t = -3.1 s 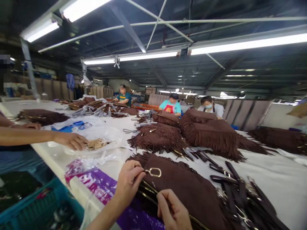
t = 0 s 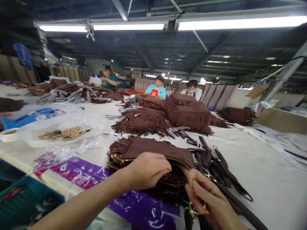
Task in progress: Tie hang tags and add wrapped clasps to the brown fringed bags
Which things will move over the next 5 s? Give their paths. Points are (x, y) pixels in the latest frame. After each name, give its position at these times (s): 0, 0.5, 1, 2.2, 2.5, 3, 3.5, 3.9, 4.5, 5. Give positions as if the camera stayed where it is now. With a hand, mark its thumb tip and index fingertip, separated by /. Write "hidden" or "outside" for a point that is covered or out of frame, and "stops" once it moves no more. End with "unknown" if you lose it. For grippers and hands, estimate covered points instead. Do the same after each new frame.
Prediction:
brown fringed bag: (153, 157) (151, 153) (154, 154) (155, 154) (153, 153) (149, 153) (153, 155) (152, 155) (153, 156) (154, 156)
left hand: (167, 168)/(168, 172) (171, 166)/(180, 166) unknown
right hand: (191, 179)/(191, 189) (185, 172)/(186, 182) (187, 173)/(190, 184) (185, 170)/(184, 178) (181, 168)/(178, 173) (193, 159)/(186, 161) (190, 148)/(185, 153) (209, 169)/(199, 166) (195, 179)/(189, 173) (191, 181)/(187, 182)

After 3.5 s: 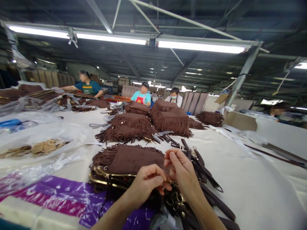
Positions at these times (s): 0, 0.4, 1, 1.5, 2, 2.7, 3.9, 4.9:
left hand: (168, 179)/(166, 183) (165, 178)/(165, 182) (159, 174)/(160, 174) (165, 181)/(165, 178) (164, 181)/(163, 181) (165, 182)/(163, 182) (164, 183)/(164, 194) (162, 185)/(162, 195)
right hand: (167, 151)/(164, 156) (182, 167)/(176, 166) (172, 178)/(169, 174) (170, 181)/(167, 183) (169, 181)/(166, 185) (168, 182)/(166, 185) (169, 185)/(166, 192) (167, 185)/(165, 194)

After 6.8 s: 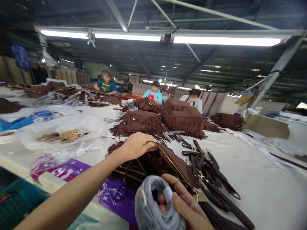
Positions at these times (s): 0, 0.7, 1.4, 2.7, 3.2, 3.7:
brown fringed bag: (156, 161) (161, 161) (162, 164) (160, 158) (217, 179) (279, 201)
left hand: (154, 144)/(151, 151) (157, 153)/(155, 160) (137, 176)/(128, 187) (118, 158)/(121, 156) (133, 168)/(139, 159) (142, 169)/(148, 160)
right hand: (174, 195)/(163, 178) (168, 158)/(167, 151) (148, 187)/(150, 176) (164, 163)/(165, 163) unknown

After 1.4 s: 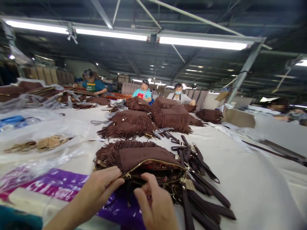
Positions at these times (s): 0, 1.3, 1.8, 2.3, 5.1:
brown fringed bag: (146, 163) (147, 157) (199, 169) (246, 181) hidden
left hand: (125, 179)/(116, 191) (105, 162)/(109, 160) (123, 171)/(129, 160) (132, 170)/(138, 161) (48, 136)/(46, 136)
right hand: (137, 188)/(139, 176) (153, 162)/(154, 161) unknown

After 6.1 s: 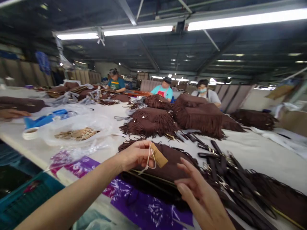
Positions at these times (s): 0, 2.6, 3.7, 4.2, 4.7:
left hand: (156, 152)/(153, 152) (192, 206)/(190, 210) (188, 202)/(185, 207) (191, 201)/(187, 206) (187, 203)/(184, 206)
right hand: (184, 186)/(182, 165) outside (209, 214)/(189, 219) (210, 213)/(192, 217) (203, 212)/(188, 221)

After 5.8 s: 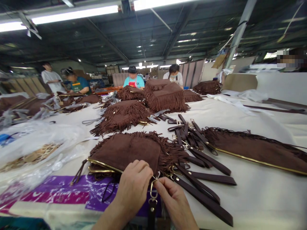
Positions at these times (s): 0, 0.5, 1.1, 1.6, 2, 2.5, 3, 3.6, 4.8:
brown fringed bag: (130, 154) (131, 153) (132, 153) (131, 154) (131, 154) (133, 152) (131, 156) (132, 155) (122, 156)
kraft hang tag with string: hidden hidden (165, 201) (166, 196) (165, 198) (162, 200) (160, 202) (162, 188) hidden
left hand: (151, 173)/(151, 182) (149, 163)/(151, 171) (155, 171)/(157, 175) (152, 177)/(153, 183) (155, 174)/(152, 174) (154, 171)/(151, 173) (160, 177)/(165, 174) (159, 181)/(164, 177) (121, 191)/(124, 173)
right hand: (155, 181)/(155, 192) (158, 175)/(154, 177) (156, 173)/(153, 178) (161, 171)/(160, 178) (175, 194)/(159, 191) (164, 215)/(155, 195) (162, 216)/(158, 201) (166, 185)/(168, 196) unknown

